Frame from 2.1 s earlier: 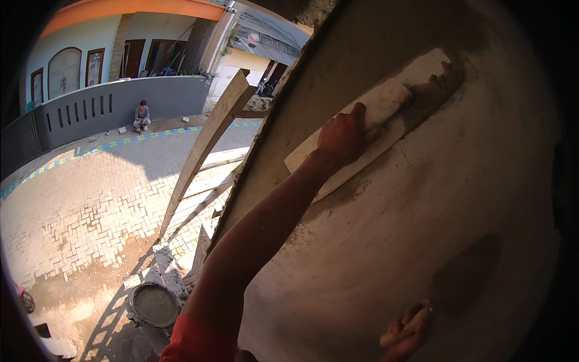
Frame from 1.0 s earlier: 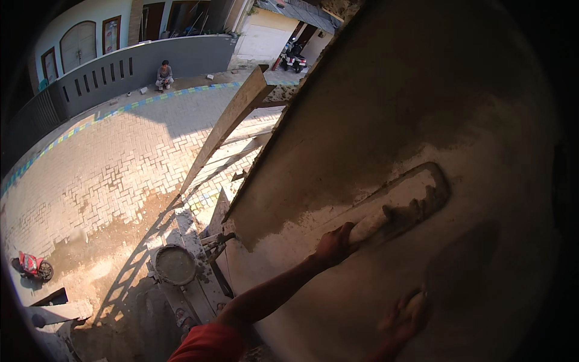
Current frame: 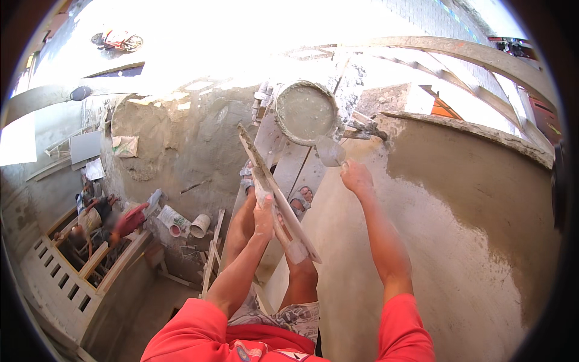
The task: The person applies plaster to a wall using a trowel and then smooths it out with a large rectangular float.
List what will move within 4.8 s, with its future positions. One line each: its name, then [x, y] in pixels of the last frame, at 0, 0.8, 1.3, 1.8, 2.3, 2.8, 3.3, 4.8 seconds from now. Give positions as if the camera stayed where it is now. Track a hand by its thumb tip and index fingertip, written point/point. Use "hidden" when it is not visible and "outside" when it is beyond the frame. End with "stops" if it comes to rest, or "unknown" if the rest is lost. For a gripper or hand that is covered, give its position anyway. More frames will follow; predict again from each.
long rectangular plastering float: [278, 195] [278, 195] [276, 191] [266, 189] [311, 164] [377, 211] hidden hidden
pointed metal trowel: [334, 156] [305, 127] [310, 134] [346, 148] hidden hidden hidden hidden
left hand: [269, 195]/[272, 198] [273, 198]/[277, 202] [271, 194]/[274, 199] [257, 186]/[264, 191] [296, 165]/[303, 175] [367, 215]/[359, 212] unknown
right hand: [345, 168]/[347, 165] [312, 139]/[316, 137] [317, 156]/[324, 147] [360, 189]/[370, 176] unknown

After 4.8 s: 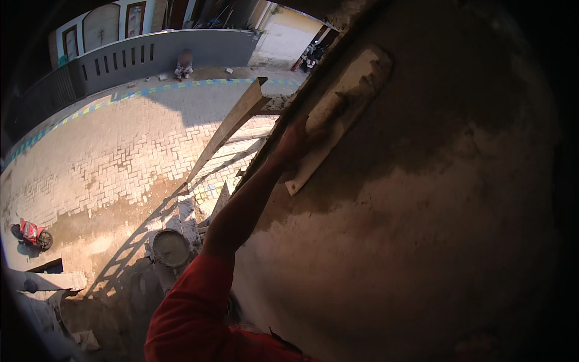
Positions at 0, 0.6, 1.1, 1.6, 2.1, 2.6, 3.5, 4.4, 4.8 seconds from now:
long rectangular plastering float: [333, 119] [305, 156] [359, 195] [358, 130] [313, 130] [336, 114] [407, 202] [290, 251] [306, 244]
left hand: [325, 133]/[310, 112] [300, 170]/[294, 159] [337, 225]/[329, 203] [338, 148]/[328, 127] [299, 145]/[291, 131] [322, 127]/[310, 113] [387, 227]/[374, 203] [285, 244]/[288, 252] [307, 247]/[303, 254]
right hand: [489, 345]/[491, 333] [490, 347]/[488, 341] [488, 342]/[486, 337] [491, 346]/[488, 334] [487, 345]/[489, 336] [474, 348]/[479, 347] [491, 345]/[492, 335] [497, 347]/[492, 339] [496, 348]/[495, 338]

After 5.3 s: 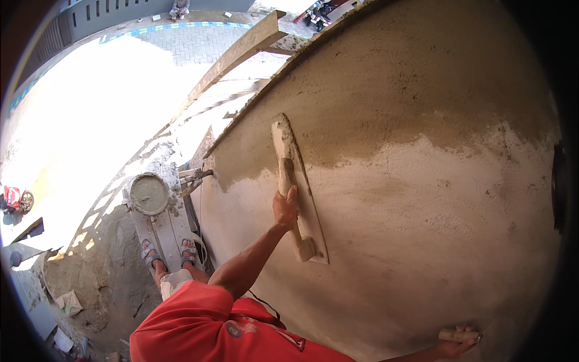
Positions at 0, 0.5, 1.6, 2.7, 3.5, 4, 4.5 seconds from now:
long rectangular plastering float: [295, 188] [389, 164] [344, 179] [397, 152] [344, 167] [277, 199] [296, 169]
left hand: [300, 189]/[295, 197] [377, 196]/[356, 184] [339, 200]/[323, 195] [383, 183]/[363, 164] [339, 190]/[323, 183] [271, 185]/[276, 197] [296, 158]/[294, 170]
right hand: [474, 340]/[475, 330] [467, 340]/[471, 331] [468, 336]/[469, 326] [461, 330]/[467, 327] [474, 343]/[473, 332] unknown

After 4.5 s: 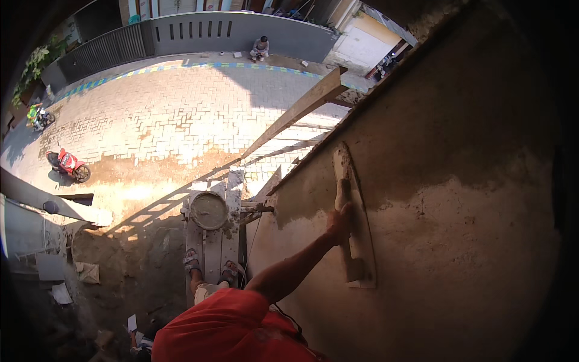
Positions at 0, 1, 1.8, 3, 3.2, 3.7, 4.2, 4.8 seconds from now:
long rectangular plastering float: [351, 215] [461, 166] [393, 249] [193, 249] [190, 255] [173, 251] [173, 249] [188, 235]
pointed metal trowel: hidden hidden hidden [237, 233] [230, 222] [212, 218] [218, 222] [254, 195]
left hand: [353, 205]/[350, 217] [473, 172]/[453, 164] [369, 270]/[360, 249] [183, 246]/[192, 249] [180, 252]/[189, 257] [164, 251]/[174, 255] [167, 248]/[175, 253] [176, 229]/[186, 232]

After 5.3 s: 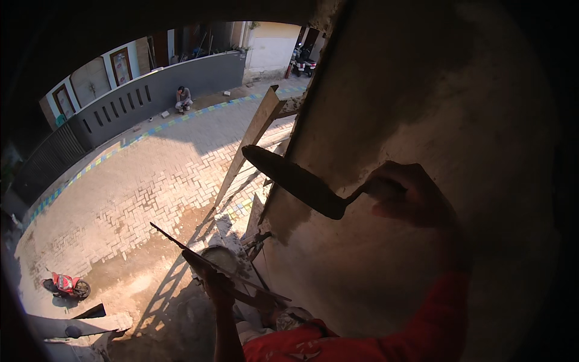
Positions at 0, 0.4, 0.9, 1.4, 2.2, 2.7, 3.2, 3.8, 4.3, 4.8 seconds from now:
long rectangular plastering float: [222, 271] [232, 268] [319, 162] [343, 151] [372, 135] [387, 138] [401, 119] [388, 132] [380, 199] [383, 171]
pointed metal trowel: [309, 188] [473, 95] hidden hidden hidden hidden hidden hidden hidden hidden
left hand: [205, 272]/[213, 273] [213, 265]/[220, 265] [319, 172]/[310, 178] [347, 156]/[338, 159] [375, 153]/[359, 148] [387, 156]/[370, 151] [396, 141]/[379, 138] [389, 155]/[369, 147] [374, 221]/[360, 215] [379, 197]/[363, 188]
right hand: [374, 206]/[366, 180] [480, 126]/[485, 124] [529, 248]/[522, 245] [530, 272]/[528, 267] [531, 273]/[529, 265] [530, 272]/[530, 264] [526, 273]/[532, 270] [530, 270]/[530, 267] [530, 265]/[532, 263] [526, 275]/[531, 272]

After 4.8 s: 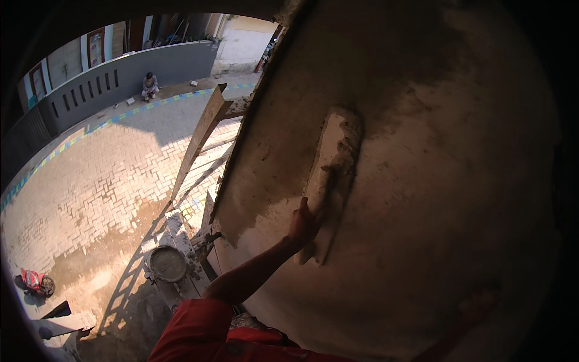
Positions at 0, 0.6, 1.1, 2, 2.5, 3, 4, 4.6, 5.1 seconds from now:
long rectangular plastering float: [329, 186] [333, 169] [333, 140] [324, 197] [333, 175] [346, 139] [357, 138] [287, 172] [304, 156]
left hand: [323, 212]/[307, 201] [318, 200]/[304, 185] [326, 170]/[305, 154] [314, 222]/[300, 208] [324, 201]/[307, 187] [331, 170]/[314, 156] [348, 164]/[330, 149] [293, 182]/[284, 183] [307, 166]/[296, 165]

